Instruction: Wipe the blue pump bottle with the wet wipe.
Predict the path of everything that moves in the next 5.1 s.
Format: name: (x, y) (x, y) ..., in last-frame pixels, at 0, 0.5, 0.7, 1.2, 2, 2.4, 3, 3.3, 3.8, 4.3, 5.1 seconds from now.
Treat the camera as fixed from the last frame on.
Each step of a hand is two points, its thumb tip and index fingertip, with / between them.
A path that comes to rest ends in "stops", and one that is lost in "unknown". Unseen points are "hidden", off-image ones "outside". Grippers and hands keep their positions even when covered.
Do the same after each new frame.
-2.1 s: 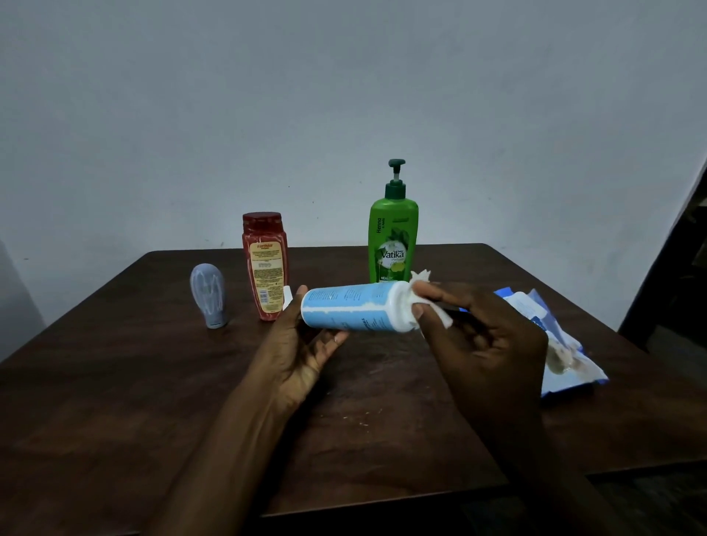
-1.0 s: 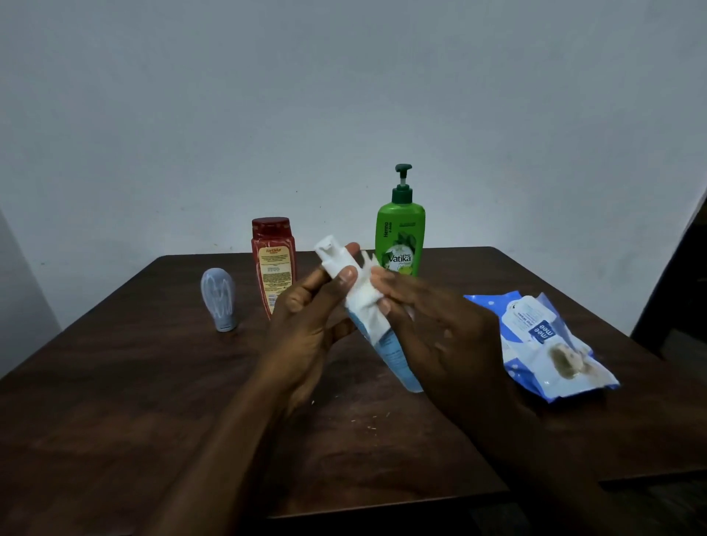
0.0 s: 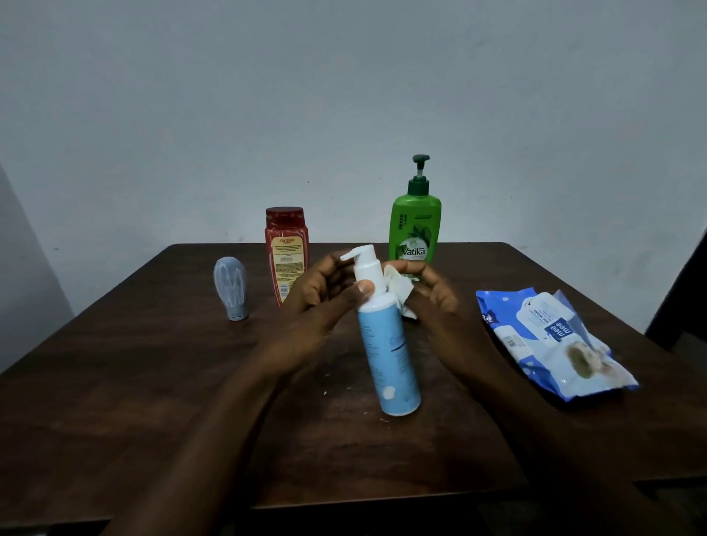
blue pump bottle: (384, 340) (384, 329) (387, 333) (393, 311) (400, 315) (402, 319) (409, 324) (411, 323) (413, 323) (409, 306) (401, 309)
white wet wipe: (400, 290) (392, 309) (380, 310) (400, 279) (396, 265) (389, 260) (412, 267) (418, 273) (438, 250) (423, 230) (444, 231)
left hand: (368, 290)/(369, 255) (401, 277)/(366, 269) (419, 255)/(364, 264) (392, 255)/(399, 248) (410, 323)/(396, 283) (420, 327)/(393, 265) (417, 338)/(402, 269) (430, 334)/(407, 285) (432, 337)/(423, 299) (432, 329)/(414, 281) (418, 336)/(408, 280)
right hand: (391, 280)/(385, 269) (402, 304)/(398, 286) (395, 303)/(396, 282) (418, 294)/(417, 276) (394, 262)/(427, 236) (388, 254)/(420, 204) (406, 263)/(405, 222) (401, 280)/(432, 241) (438, 248)/(415, 242) (421, 214)/(415, 247) (444, 223)/(425, 226)

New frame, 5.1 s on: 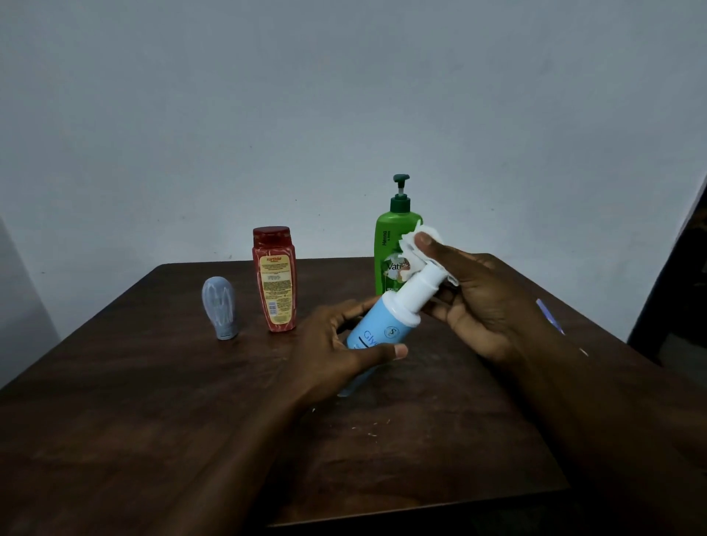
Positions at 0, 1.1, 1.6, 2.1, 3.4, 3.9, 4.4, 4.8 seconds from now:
blue pump bottle: (383, 325) (375, 323) (349, 299) (360, 295) (354, 285) (356, 281) (340, 284) (357, 296)
white wet wipe: (421, 249) (410, 274) (364, 346) (365, 246) hidden hidden (378, 318) (405, 295)
left hand: (400, 350)/(389, 296) (388, 307)/(394, 289) (352, 276)/(364, 279) (349, 271)/(374, 263) (317, 271)/(332, 267) (343, 266)/(335, 248) (317, 269)/(320, 256) (316, 268)/(335, 254)
right hand: (420, 242)/(403, 245) (406, 278)/(388, 267) (384, 373)/(364, 329) (374, 284)/(371, 233) unknown

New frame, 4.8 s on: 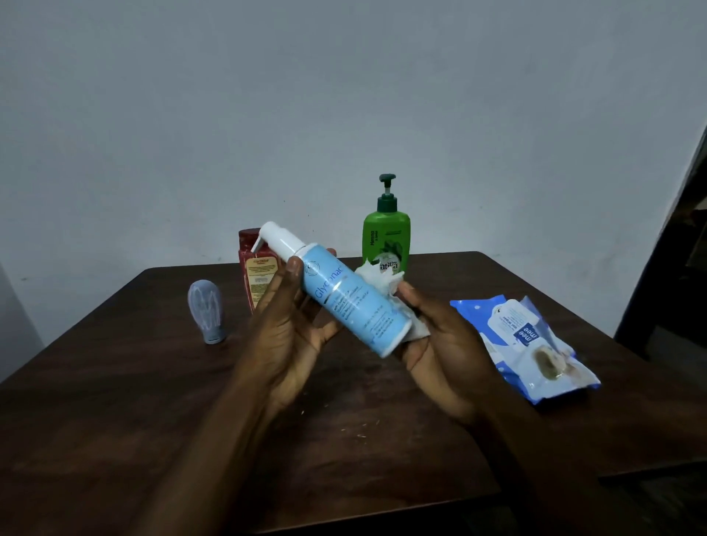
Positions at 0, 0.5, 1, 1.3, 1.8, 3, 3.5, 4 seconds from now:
blue pump bottle: (344, 295) (367, 342) (354, 324) (362, 339) (349, 330) (327, 277) (325, 283) (308, 284)
white wet wipe: (392, 293) (400, 349) (404, 380) (392, 333) (404, 315) (386, 356) (385, 358) (364, 347)
left hand: (302, 267)/(321, 254) (352, 300)/(358, 285) (334, 289)/(344, 275) (351, 306)/(364, 282) (337, 308)/(346, 284) (328, 251)/(327, 246) (323, 255)/(318, 237) (321, 276)/(280, 251)
right hand: (398, 290)/(369, 282) (389, 265)/(336, 311) (391, 338)/(370, 340) (383, 298)/(361, 296) (417, 307)/(410, 284) (389, 328)/(378, 327) (388, 330)/(375, 327) (367, 320)/(358, 316)

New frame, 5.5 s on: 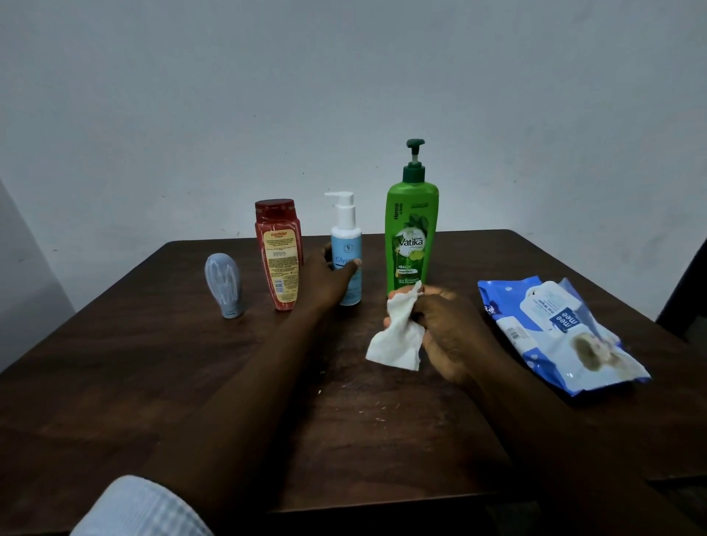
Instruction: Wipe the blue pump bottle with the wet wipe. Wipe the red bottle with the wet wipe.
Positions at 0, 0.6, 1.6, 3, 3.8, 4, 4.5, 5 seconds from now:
blue pump bottle: (347, 254) (319, 246) stops
white wet wipe: (398, 334) (377, 317) (306, 318) (342, 310) (318, 246) (315, 262) (336, 352) (328, 286)
red bottle with yellow label: (279, 254) (279, 254) (279, 254) (280, 263) (315, 313) (313, 322) (314, 321) (320, 319)
left hand: (358, 261)/(337, 244) (386, 323)/(353, 287) (295, 315)/(291, 299) (292, 227)/(285, 217) (305, 243)/(315, 256) (307, 246)/(314, 269) (307, 249)/(319, 268) (285, 244)/(334, 260)
right hand: (406, 298)/(394, 296) (387, 297)/(376, 290) (318, 316)/(312, 294) (340, 302)/(343, 289) (328, 262)/(323, 241) (330, 275)/(320, 253) (350, 374)/(332, 361) (335, 296)/(327, 283)

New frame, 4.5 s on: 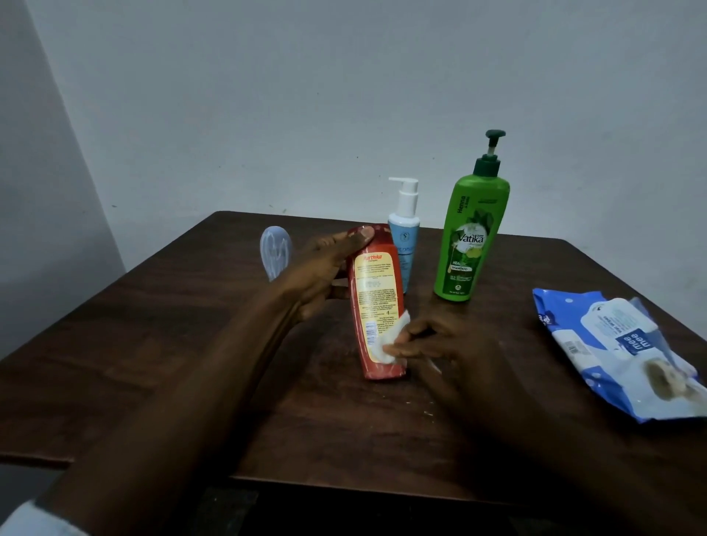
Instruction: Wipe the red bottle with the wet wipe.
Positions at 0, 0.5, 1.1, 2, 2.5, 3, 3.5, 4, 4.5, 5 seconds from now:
white wet wipe: (391, 337) (389, 270) (362, 266) (361, 214) (375, 244) (353, 283) (363, 335) (365, 256) (366, 354) (344, 338)
red bottle with yellow label: (377, 303) (381, 303) (377, 298) (381, 299) (380, 297) (375, 301) (377, 297) (378, 306) (370, 298) (359, 292)
left hand: (371, 230)/(380, 251) (349, 222)/(393, 245) (353, 235)/(395, 247) (356, 235)/(387, 238) (358, 241)/(392, 227) (356, 236)/(381, 222) (363, 235)/(381, 236) (369, 248)/(378, 235) (356, 241)/(373, 242) (343, 230)/(379, 247)
right hand: (403, 362)/(387, 345) (395, 281)/(388, 267) (378, 295)/(362, 274) (377, 216)/(372, 207) (387, 251)/(378, 247) (369, 299)/(351, 288) (382, 347)/(359, 342) (384, 269)/(365, 257) (383, 381)/(364, 372) (363, 357)/(342, 355)

